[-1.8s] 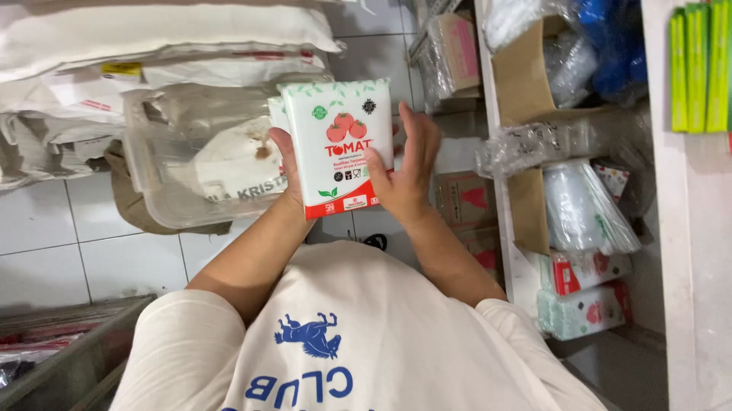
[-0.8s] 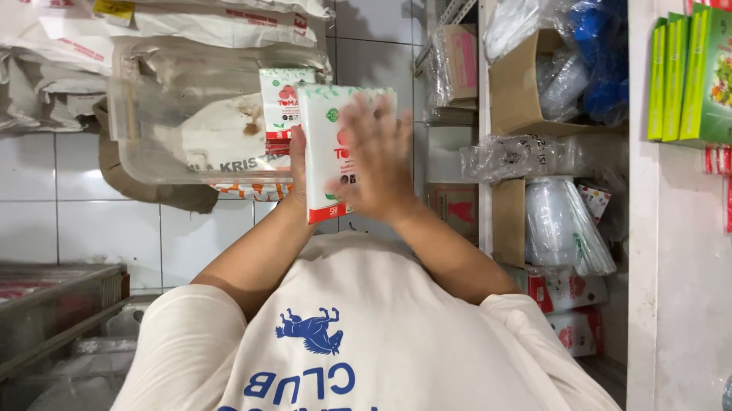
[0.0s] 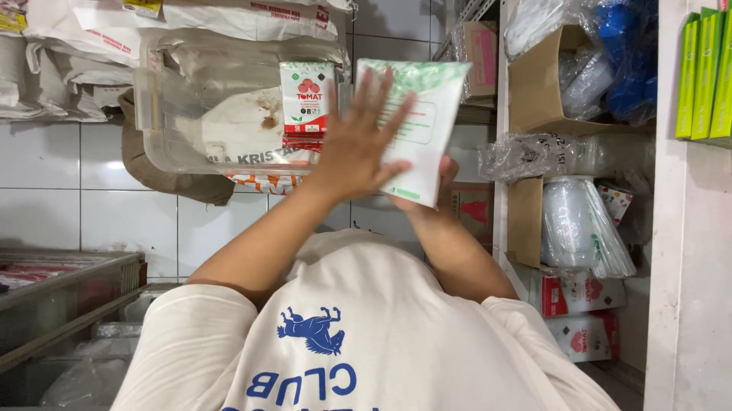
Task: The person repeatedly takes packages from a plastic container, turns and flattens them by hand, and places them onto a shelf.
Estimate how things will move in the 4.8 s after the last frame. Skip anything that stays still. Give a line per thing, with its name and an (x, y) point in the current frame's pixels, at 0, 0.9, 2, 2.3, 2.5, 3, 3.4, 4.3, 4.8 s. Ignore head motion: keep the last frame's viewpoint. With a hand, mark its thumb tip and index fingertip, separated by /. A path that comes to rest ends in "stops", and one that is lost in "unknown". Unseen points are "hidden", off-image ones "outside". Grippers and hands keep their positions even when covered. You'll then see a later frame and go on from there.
white and red TOMAT package: (409, 131) (349, 137) (345, 127) (418, 130) (478, 176) (637, 326) outside outside outside
left hand: (414, 164)/(408, 97) (312, 140)/(384, 116) (288, 105)/(351, 85) (382, 109)/(420, 102) (448, 137)/(463, 120) (608, 269)/(616, 258) outside outside outside
right hand: (452, 154)/(405, 97) (357, 170)/(371, 106) (352, 178)/(387, 116) (429, 184)/(413, 164) (472, 232)/(473, 210) (628, 391)/(628, 341) outside outside outside

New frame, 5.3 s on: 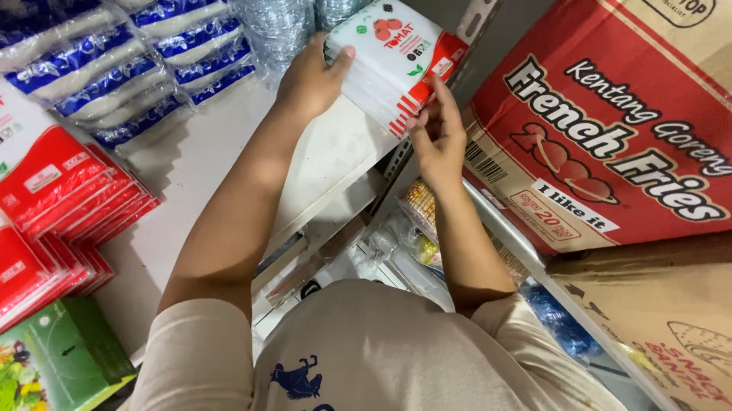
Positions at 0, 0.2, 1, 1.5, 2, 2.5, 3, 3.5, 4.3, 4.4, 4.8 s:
left hand: (352, 48)/(326, 29) (346, 110)/(311, 69) (209, 406)/(225, 390) outside outside outside outside outside outside outside outside
right hand: (412, 119)/(436, 80) (399, 144)/(408, 110) (247, 339)/(234, 333) outside outside outside outside outside outside outside outside

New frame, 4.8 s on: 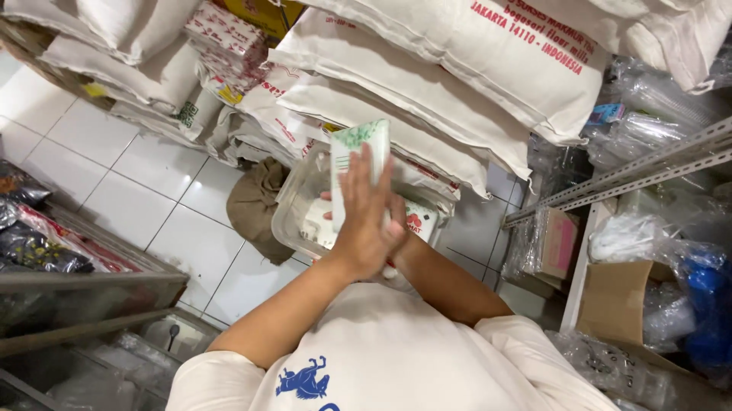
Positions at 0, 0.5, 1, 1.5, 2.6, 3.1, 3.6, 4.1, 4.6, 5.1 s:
white and red TOMAT package: (360, 183) (413, 192) (473, 221) (577, 258) outside outside outside outside outside outside
left hand: (401, 225)/(387, 163) (394, 195)/(364, 132) (460, 207)/(446, 158) (523, 267)/(549, 217) (690, 341)/(715, 354) outside outside outside outside outside
right hand: (389, 199)/(342, 174) (450, 217)/(394, 168) (481, 248)/(453, 195) (540, 285)/(577, 226) outside/(686, 372) outside outside outside outside outside

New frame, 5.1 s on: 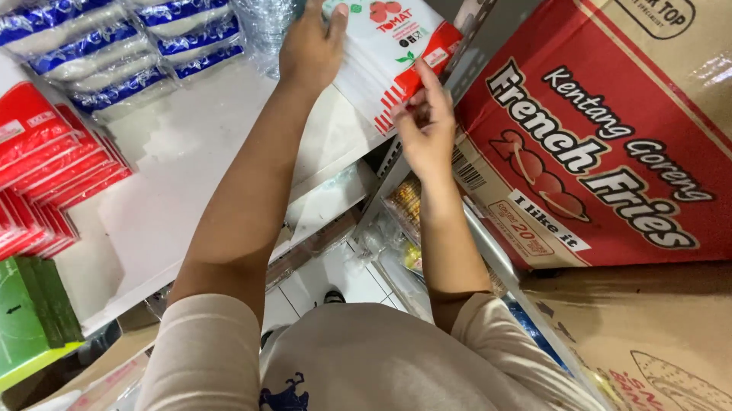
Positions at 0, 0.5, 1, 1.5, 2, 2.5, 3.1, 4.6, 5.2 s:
white and red TOMAT package: (395, 29) (393, 74) stops
left hand: (346, 12)/outside (281, 262)/(254, 213) outside outside outside outside outside outside outside
right hand: (402, 109)/(421, 59) (291, 244)/(281, 225) outside outside outside outside outside outside outside

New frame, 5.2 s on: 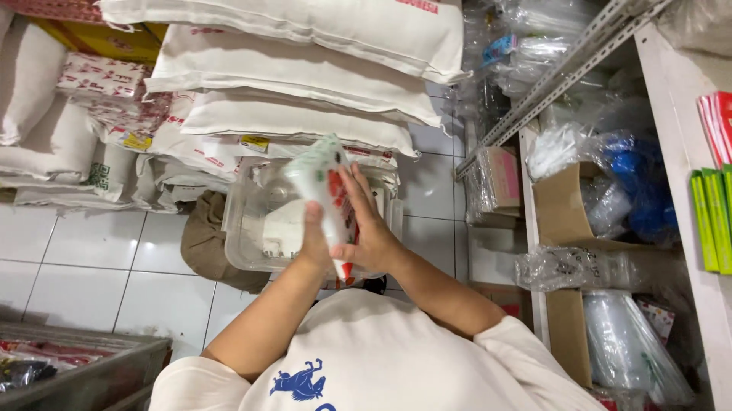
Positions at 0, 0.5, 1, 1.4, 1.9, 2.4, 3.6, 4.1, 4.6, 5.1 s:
white and red TOMAT package: (328, 205) (395, 203) (387, 218) (411, 240) (465, 273) (605, 315) outside outside outside outside
left hand: (307, 200)/(343, 164) (430, 242)/(422, 174) (418, 249)/(417, 180) (375, 242)/(392, 198) (422, 245)/(461, 240) (590, 283)/(612, 294) outside outside outside outside
right hand: (336, 249)/(352, 170) (439, 221)/(409, 165) (421, 240)/(380, 187) (397, 277)/(417, 207) (413, 297)/(454, 241) (586, 356)/(567, 324) outside outside outside outside

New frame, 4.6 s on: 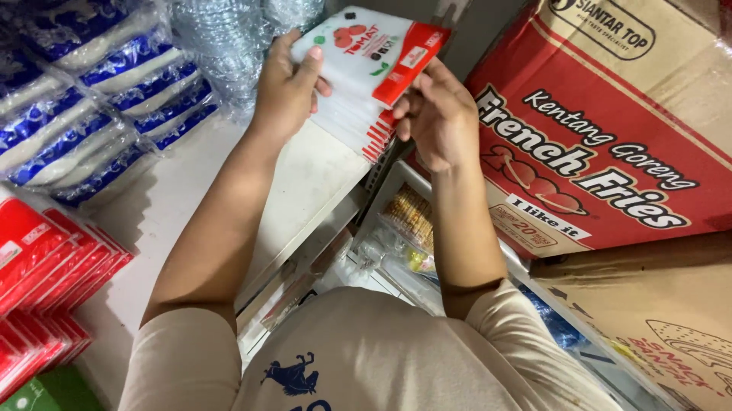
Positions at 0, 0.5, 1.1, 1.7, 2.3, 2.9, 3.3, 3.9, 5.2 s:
white and red TOMAT package: (368, 51) (348, 72) (368, 75) hidden hidden hidden hidden hidden hidden
left hand: (317, 47)/(299, 30) (312, 66)/(297, 54) (242, 205)/(232, 185) outside outside outside outside outside outside
right hand: (423, 76)/(409, 48) (369, 134)/(393, 87) (334, 212)/(332, 189) outside/(211, 409) outside outside outside outside outside

